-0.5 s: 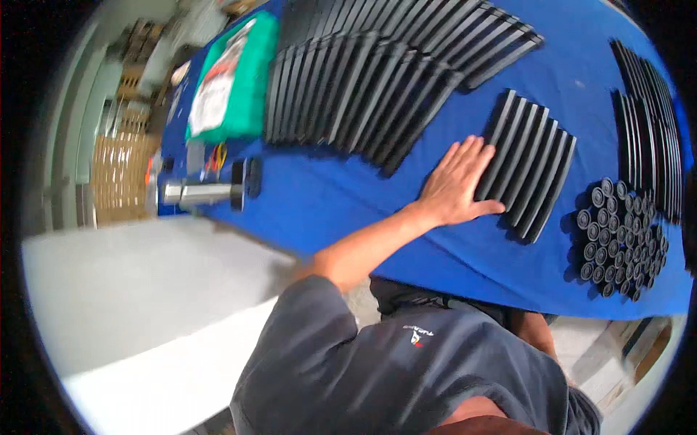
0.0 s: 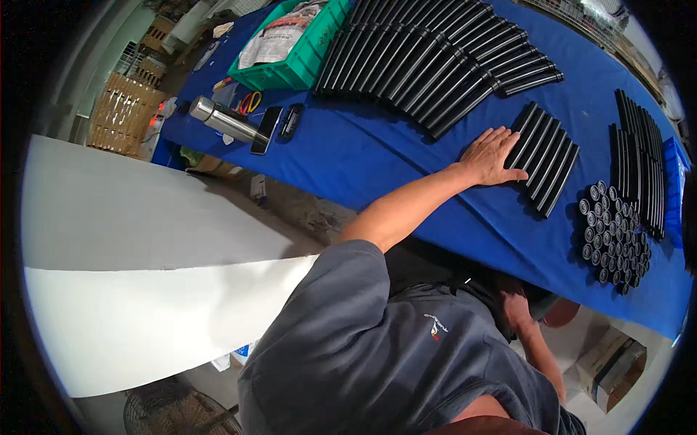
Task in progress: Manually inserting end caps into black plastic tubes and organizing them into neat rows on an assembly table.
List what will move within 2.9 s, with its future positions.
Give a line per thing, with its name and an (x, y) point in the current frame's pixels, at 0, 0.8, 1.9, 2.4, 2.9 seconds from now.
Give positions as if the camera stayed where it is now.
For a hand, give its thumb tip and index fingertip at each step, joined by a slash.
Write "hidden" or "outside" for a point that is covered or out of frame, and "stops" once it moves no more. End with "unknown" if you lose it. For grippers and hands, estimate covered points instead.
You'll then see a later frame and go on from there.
left hand: (528, 180)/(516, 132) (515, 171)/(510, 134) (512, 154)/(503, 124) (513, 146)/(502, 120) (406, 138)/(395, 122)

